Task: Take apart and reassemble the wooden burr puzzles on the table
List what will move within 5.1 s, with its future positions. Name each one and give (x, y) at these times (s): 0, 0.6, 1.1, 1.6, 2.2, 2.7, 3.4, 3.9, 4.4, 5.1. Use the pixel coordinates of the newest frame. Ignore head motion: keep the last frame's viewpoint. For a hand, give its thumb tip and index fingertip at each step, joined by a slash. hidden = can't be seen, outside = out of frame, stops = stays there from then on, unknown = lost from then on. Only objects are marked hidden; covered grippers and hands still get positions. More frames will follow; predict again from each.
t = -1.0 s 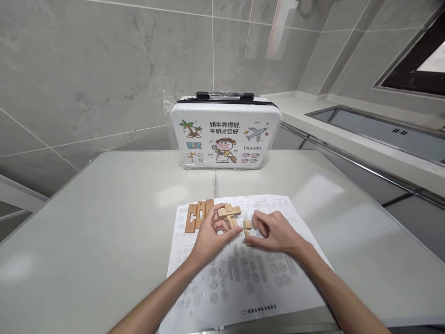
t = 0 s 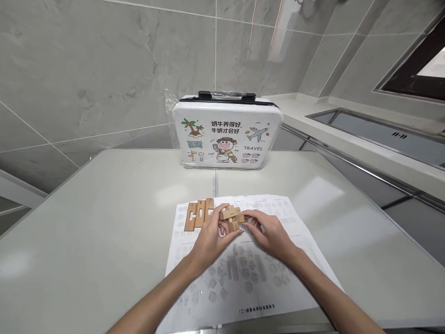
light wooden block burr puzzle: (231, 217) (235, 221) (236, 222) (237, 221) (268, 192) (278, 194) stops
flat wooden slat with T-shaped notch: (191, 217) (191, 217) (191, 217) (191, 217) (191, 217) (191, 217) (191, 217) hidden hidden (201, 241)
flat wooden slat with closed slot: (200, 214) (200, 214) (200, 214) (200, 214) (200, 214) (200, 214) (200, 214) (200, 214) (199, 213) (213, 242)
flat notched wooden slat with dark mark: (209, 208) (209, 208) (209, 208) (209, 208) (209, 208) (209, 208) (209, 208) (211, 211) (211, 212) (228, 241)
left hand: (243, 231)/(230, 206) (247, 237)/(237, 212) (249, 238)/(237, 209) (245, 236)/(240, 206) (239, 224)/(236, 213) (237, 225)/(239, 219) (240, 232)/(244, 230) (217, 231)/(215, 199) (211, 228)/(208, 199) (213, 270)/(217, 219)
right hand: (246, 223)/(240, 216) (245, 227)/(238, 222) (246, 217)/(245, 225) (246, 221)/(249, 233) (268, 194)/(271, 199) (278, 193)/(280, 195) (275, 195)/(277, 195) (256, 203)/(260, 211) (253, 205)/(256, 213) (228, 274)/(226, 254)

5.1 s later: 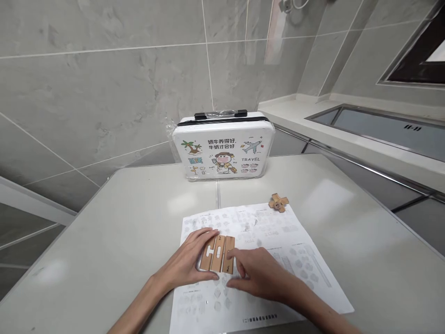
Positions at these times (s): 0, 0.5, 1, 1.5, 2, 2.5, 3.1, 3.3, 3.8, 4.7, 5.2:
flat wooden slat with closed slot: (218, 253) (201, 249) (190, 274) (184, 282) (183, 288) (185, 287) (190, 291) (191, 291) (195, 296) (194, 307) (194, 311)
flat notched wooden slat with dark mark: (229, 254) (231, 261) (198, 307) (192, 314) (194, 317) (197, 317) (204, 319) (205, 319) (208, 320) (200, 316) (200, 317)
left hand: (218, 281)/(220, 232) (195, 258)/(204, 233) (171, 272)/(200, 262) (164, 291)/(196, 272) (161, 303)/(195, 274) (163, 304)/(198, 275) (171, 310)/(202, 280) (171, 310)/(203, 282) (176, 316)/(206, 284) outside/(209, 286) outside/(210, 289)
right hand: (232, 284)/(230, 265) (234, 280)/(238, 276) outside/(202, 316) outside/(199, 312) outside/(201, 315) outside/(202, 315) outside/(209, 316) outside/(209, 316) outside/(212, 317) outside/(205, 314) outside/(205, 314)

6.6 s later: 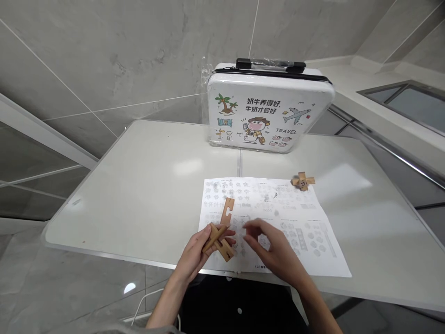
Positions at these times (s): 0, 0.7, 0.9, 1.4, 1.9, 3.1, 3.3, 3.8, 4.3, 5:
flat wooden slat with T-shaped notch: (227, 212) (234, 210) (248, 209) (249, 225) (222, 242) (215, 259) (217, 264) (246, 241) (284, 185) (287, 175)
flat wooden slat with closed slot: (216, 238) (214, 234) (213, 234) (216, 236) (213, 246) (218, 251) (222, 254) (245, 239) (283, 185) (286, 175)
flat notched wooden slat with dark mark: (221, 243) (219, 239) (219, 240) (217, 247) (218, 261) (215, 272) (219, 272) (243, 245) (283, 185) (286, 175)
left hand: (212, 225)/(229, 227) (208, 222)/(222, 222) (207, 222)/(221, 222) (211, 223)/(222, 232) (215, 229)/(220, 243) (216, 230)/(228, 231) (222, 232)/(231, 237) (225, 212)/(231, 219) (200, 196)/(201, 200) (202, 197)/(201, 202)
right hand: (244, 237)/(241, 229) (232, 222)/(239, 197) (249, 218)/(250, 198) (247, 228)/(243, 212) (231, 243)/(217, 239) (224, 254)/(223, 254) (229, 262)/(229, 268) (254, 244)/(250, 259) (286, 191)/(286, 195) (286, 177)/(290, 174)

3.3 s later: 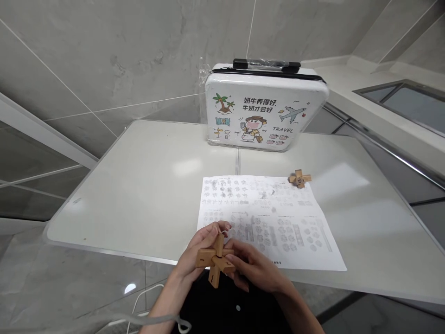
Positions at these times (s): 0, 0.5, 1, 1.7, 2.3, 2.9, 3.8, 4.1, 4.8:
flat wooden slat with T-shaped notch: (214, 258) (243, 236) (282, 182) (284, 172) stops
flat wooden slat with closed slot: (220, 249) (243, 234) (281, 182) (284, 172) stops
flat notched wooden slat with dark mark: (216, 266) (242, 240) (281, 182) (284, 172) stops
left hand: (219, 227)/(228, 232) (222, 208)/(228, 215) (199, 193)/(200, 198) (200, 195)/(200, 199) (203, 193)/(201, 198) (200, 172)/(188, 177) (193, 176)/(183, 179) stops
right hand: (226, 256)/(226, 262) (250, 238)/(247, 253) (282, 187)/(282, 192) (283, 174)/(287, 172) (285, 214)/(281, 218) (283, 216)/(279, 219) (283, 216)/(278, 218) (284, 215)/(278, 218) (297, 196)/(295, 198)

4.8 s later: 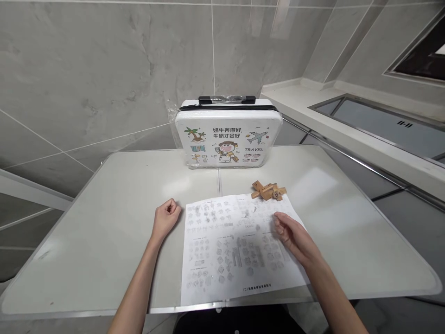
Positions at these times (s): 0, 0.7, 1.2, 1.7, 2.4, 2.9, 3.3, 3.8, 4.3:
light wooden block burr puzzle: (277, 193) (277, 194) (284, 196) (235, 249) (236, 263) (234, 249) (231, 250) (232, 244) (226, 247)
left hand: (177, 210)/(169, 214) (177, 210)/(169, 214) (184, 213)/(175, 220) (229, 258)/(247, 245) (242, 299)/(239, 247) (242, 270)/(235, 236) (239, 269)/(234, 239) (232, 260)/(226, 233) (222, 254)/(222, 253)
right hand: (277, 215)/(277, 217) (279, 197)/(276, 192) (282, 202)/(277, 206) (238, 261)/(236, 273) (235, 270)/(234, 266) (240, 255)/(236, 254) (241, 253)/(237, 250) (244, 249)/(239, 244) (236, 256)/(234, 253)

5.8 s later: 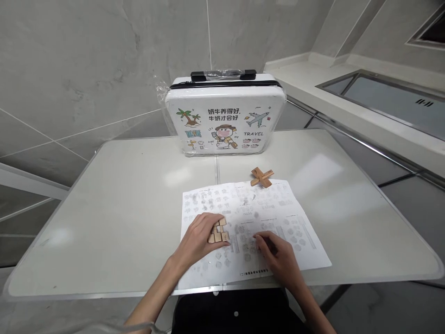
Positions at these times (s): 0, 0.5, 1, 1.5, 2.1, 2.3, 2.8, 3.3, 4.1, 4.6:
light wooden block burr puzzle: (218, 232) (189, 196) stops
flat wooden slat with T-shaped notch: (261, 177) (261, 177) (261, 177) (261, 177) (261, 177) (261, 177) (261, 177) (260, 178) (235, 187) (248, 183)
flat wooden slat with closed slot: (261, 177) (261, 177) (261, 177) (261, 177) (261, 177) (261, 177) (261, 177) (260, 178) (235, 188) (232, 191)
flat notched wooden slat with dark mark: (261, 177) (261, 177) (261, 177) (261, 177) (261, 177) (261, 177) (261, 177) (260, 178) (235, 188) (232, 191)
left hand: (228, 244)/(225, 218) (200, 202)/(192, 185) (201, 205)/(192, 185) (200, 205)/(193, 185) (202, 207)/(194, 186) (202, 208)/(194, 186) (200, 205)/(192, 185) (197, 203)/(189, 185) (229, 201)/(228, 205) (226, 199)/(224, 204)
right hand: (257, 237)/(254, 244) (256, 238)/(254, 244) (256, 237)/(253, 244) (256, 237)/(254, 243) (255, 236)/(254, 243) (255, 236)/(253, 242) (262, 210)/(257, 216) (260, 181)/(260, 185) (242, 194)/(246, 206) (251, 191)/(249, 202)

